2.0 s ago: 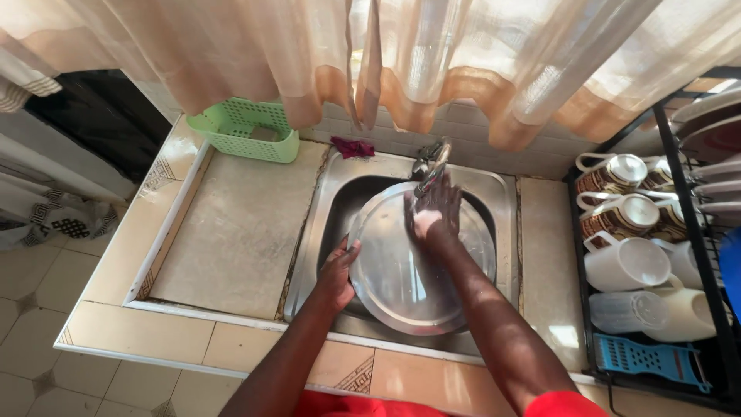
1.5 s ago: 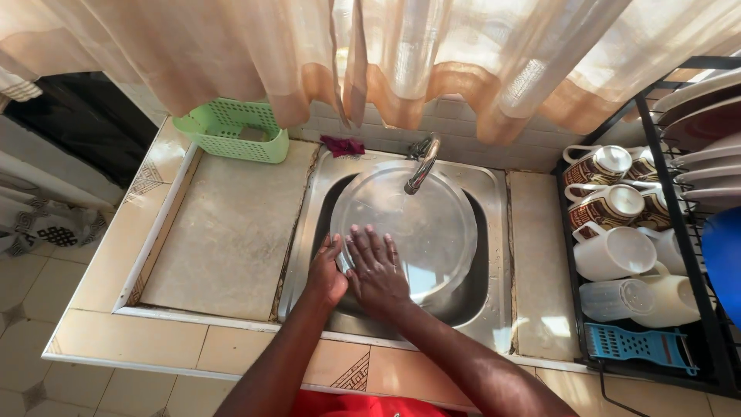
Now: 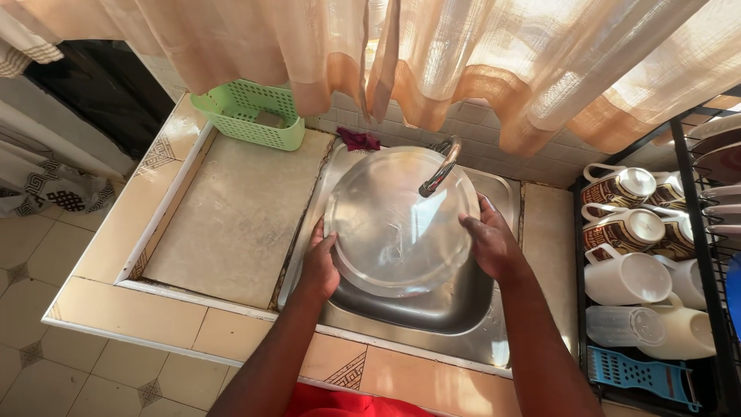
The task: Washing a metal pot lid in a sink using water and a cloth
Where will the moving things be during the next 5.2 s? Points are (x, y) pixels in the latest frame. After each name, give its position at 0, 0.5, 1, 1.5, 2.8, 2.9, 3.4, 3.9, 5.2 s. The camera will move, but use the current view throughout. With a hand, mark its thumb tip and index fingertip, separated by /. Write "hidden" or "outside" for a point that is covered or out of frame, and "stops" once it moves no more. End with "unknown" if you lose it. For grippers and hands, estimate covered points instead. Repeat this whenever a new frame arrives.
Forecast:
round metal pot lid: (402, 221) (457, 249) (475, 273) (440, 256) (421, 229) (421, 232) (426, 238) (442, 244) (380, 215)
left hand: (334, 234)/(325, 217) (379, 264)/(373, 235) (388, 241)/(414, 254) (365, 228)/(391, 228) (352, 217)/(376, 217) (350, 217)/(375, 218) (354, 219)/(378, 221) (363, 222)/(388, 228) (311, 230)/(317, 219)
right hand: (456, 218)/(458, 190) (515, 256)/(516, 231) (541, 312)/(530, 292) (472, 323)/(447, 297) (417, 276)/(433, 246) (439, 255)/(459, 228) (366, 215)/(381, 184) (372, 272)/(369, 238) (446, 228)/(450, 215)

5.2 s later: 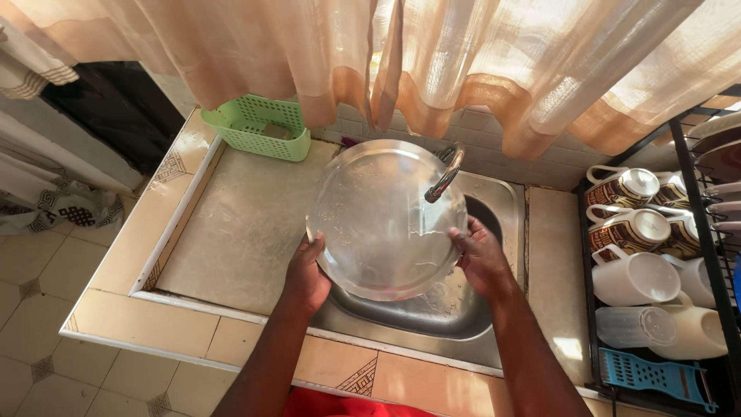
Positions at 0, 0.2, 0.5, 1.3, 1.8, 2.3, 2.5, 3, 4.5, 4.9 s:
round metal pot lid: (387, 219) (402, 219) (445, 241) (494, 266) (430, 262) (401, 227) (410, 226) (457, 238) (439, 230) (481, 240)
left hand: (320, 235)/(325, 224) (331, 232)/(338, 229) (364, 246)/(365, 235) (390, 237)/(421, 268) (369, 242)/(374, 222) (335, 240)/(335, 215) (340, 239)/(343, 222) (371, 249)/(377, 239) (359, 246)/(358, 233) (388, 248)/(394, 243)
right hand: (453, 230)/(455, 217) (469, 227)/(473, 209) (515, 244)/(515, 227) (576, 297)/(562, 288) (515, 312)/(499, 290) (462, 265)/(468, 248) (476, 259)/(474, 243) (523, 268)/(522, 250) (504, 251)/(504, 237) (540, 263)/(544, 250)

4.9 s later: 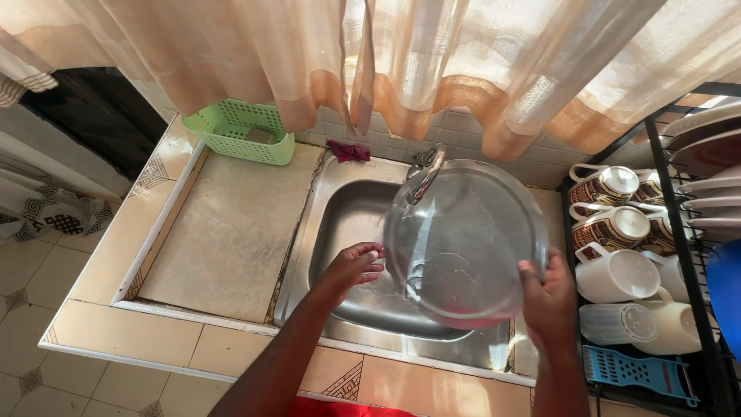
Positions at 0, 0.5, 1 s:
round metal pot lid: (465, 243) (547, 236) (523, 250)
left hand: (374, 253)/(381, 248) (373, 258)/(381, 255) (369, 269)/(377, 265)
right hand: (524, 265)/(528, 252) (596, 293)/(605, 294) (580, 306)/(586, 295)

